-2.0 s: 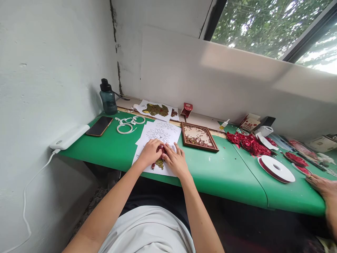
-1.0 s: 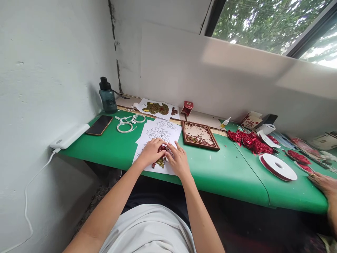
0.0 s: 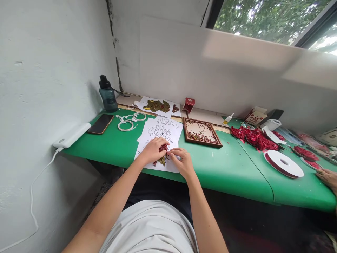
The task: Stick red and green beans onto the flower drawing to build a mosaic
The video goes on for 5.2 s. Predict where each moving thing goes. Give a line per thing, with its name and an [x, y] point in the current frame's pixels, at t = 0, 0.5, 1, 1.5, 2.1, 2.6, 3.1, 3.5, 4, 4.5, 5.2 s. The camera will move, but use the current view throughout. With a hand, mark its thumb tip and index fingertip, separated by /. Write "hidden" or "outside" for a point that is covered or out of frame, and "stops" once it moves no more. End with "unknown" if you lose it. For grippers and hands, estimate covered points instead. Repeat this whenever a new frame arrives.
small bean: hidden hidden hidden hidden hidden [200, 127] [173, 150] [172, 152] stops
left hand: [165, 150]/[170, 147] [168, 152]/[171, 146] [168, 151]/[171, 146] [169, 152]/[171, 146] [170, 153]/[170, 146] [165, 148]/[169, 143] [166, 150]/[170, 146] [169, 152]/[170, 153] stops
right hand: [170, 153]/[166, 155] [173, 150]/[169, 152] [174, 150]/[170, 152] [174, 150]/[170, 151] [201, 130]/[199, 127] [198, 127]/[197, 128] [173, 151]/[171, 150] [172, 151]/[173, 145] [171, 152]/[170, 147] stops

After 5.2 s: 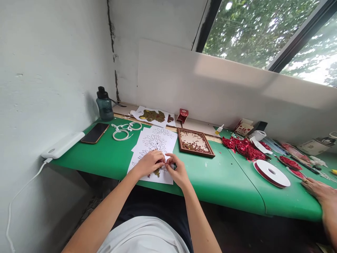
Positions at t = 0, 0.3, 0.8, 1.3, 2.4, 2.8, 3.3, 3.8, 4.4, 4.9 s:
left hand: [164, 163]/[163, 165] [164, 164]/[163, 165] [164, 164]/[164, 166] [164, 163]/[164, 166] [164, 163]/[163, 165] [160, 158]/[164, 157] stops
right hand: [166, 164]/[164, 156] [166, 164]/[164, 156] [165, 165]/[166, 156] [165, 164]/[170, 160] [166, 164]/[172, 160] [166, 165]/[170, 161] [165, 165]/[167, 162] [168, 164]/[169, 162] [178, 154]/[180, 152] [187, 137]/[185, 135]

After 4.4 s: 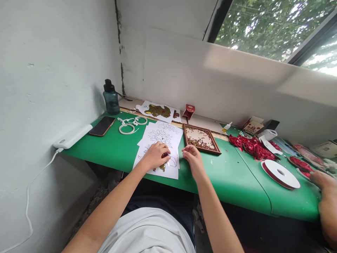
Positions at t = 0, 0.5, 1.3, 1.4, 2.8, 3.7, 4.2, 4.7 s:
small bean: hidden hidden [193, 130] [191, 136] [178, 151] [176, 151] stops
left hand: [170, 156]/[170, 155] [168, 154]/[170, 154] [163, 152]/[169, 151] [164, 152]/[168, 152] [174, 153]/[176, 154] stops
right hand: [184, 150]/[186, 148] [193, 133]/[191, 131] [192, 131]/[193, 129] [190, 134]/[192, 133] [178, 150]/[184, 150] [176, 150]/[182, 149] stops

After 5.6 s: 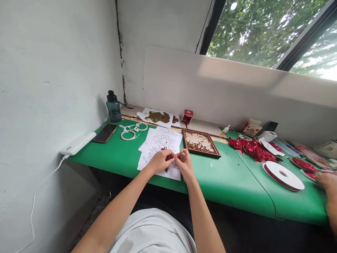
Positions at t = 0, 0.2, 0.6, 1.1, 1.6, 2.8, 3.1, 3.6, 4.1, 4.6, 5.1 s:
left hand: [174, 160]/[174, 161] [174, 160]/[174, 161] [169, 153]/[170, 152] [169, 156]/[171, 155] [169, 156]/[172, 156] [170, 160]/[173, 156] [171, 161]/[174, 156] [172, 161]/[174, 155] [172, 160]/[174, 156] [171, 158]/[173, 156] [170, 157]/[174, 156]
right hand: [174, 157]/[181, 154] [174, 157]/[181, 154] [173, 158]/[180, 155] [172, 161]/[177, 157] [172, 163]/[176, 159] [180, 157]/[187, 155] [180, 157]/[187, 155] [204, 143]/[202, 139] [201, 144]/[200, 144] [203, 145]/[202, 146] [204, 147]/[204, 147]

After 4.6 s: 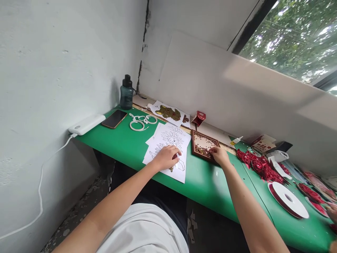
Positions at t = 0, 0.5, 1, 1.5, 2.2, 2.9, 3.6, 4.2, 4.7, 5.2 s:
small bean: hidden hidden hidden [203, 149] [202, 176] [183, 157] [185, 157] hidden hidden hidden
right hand: [211, 151]/[209, 151] [212, 153]/[211, 153] [208, 150]/[209, 152] [202, 150]/[201, 151] [206, 177]/[203, 177] [183, 157]/[185, 157] [187, 158]/[185, 158] [211, 149]/[209, 144] [211, 148]/[209, 148] [215, 144]/[213, 144]

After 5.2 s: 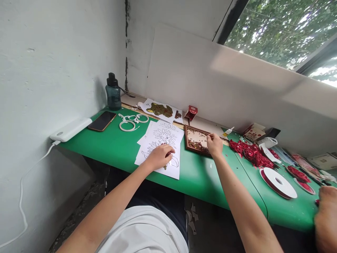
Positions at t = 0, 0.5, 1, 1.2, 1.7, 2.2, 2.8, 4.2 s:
small bean: [209, 136] [175, 150] [175, 153] stops
right hand: [208, 137]/[206, 137] [176, 150]/[176, 152] [174, 153]/[174, 153] [174, 154]/[175, 154] [175, 152]/[174, 155] [174, 153]/[172, 155] [174, 153]/[172, 157] [177, 156]/[178, 156]

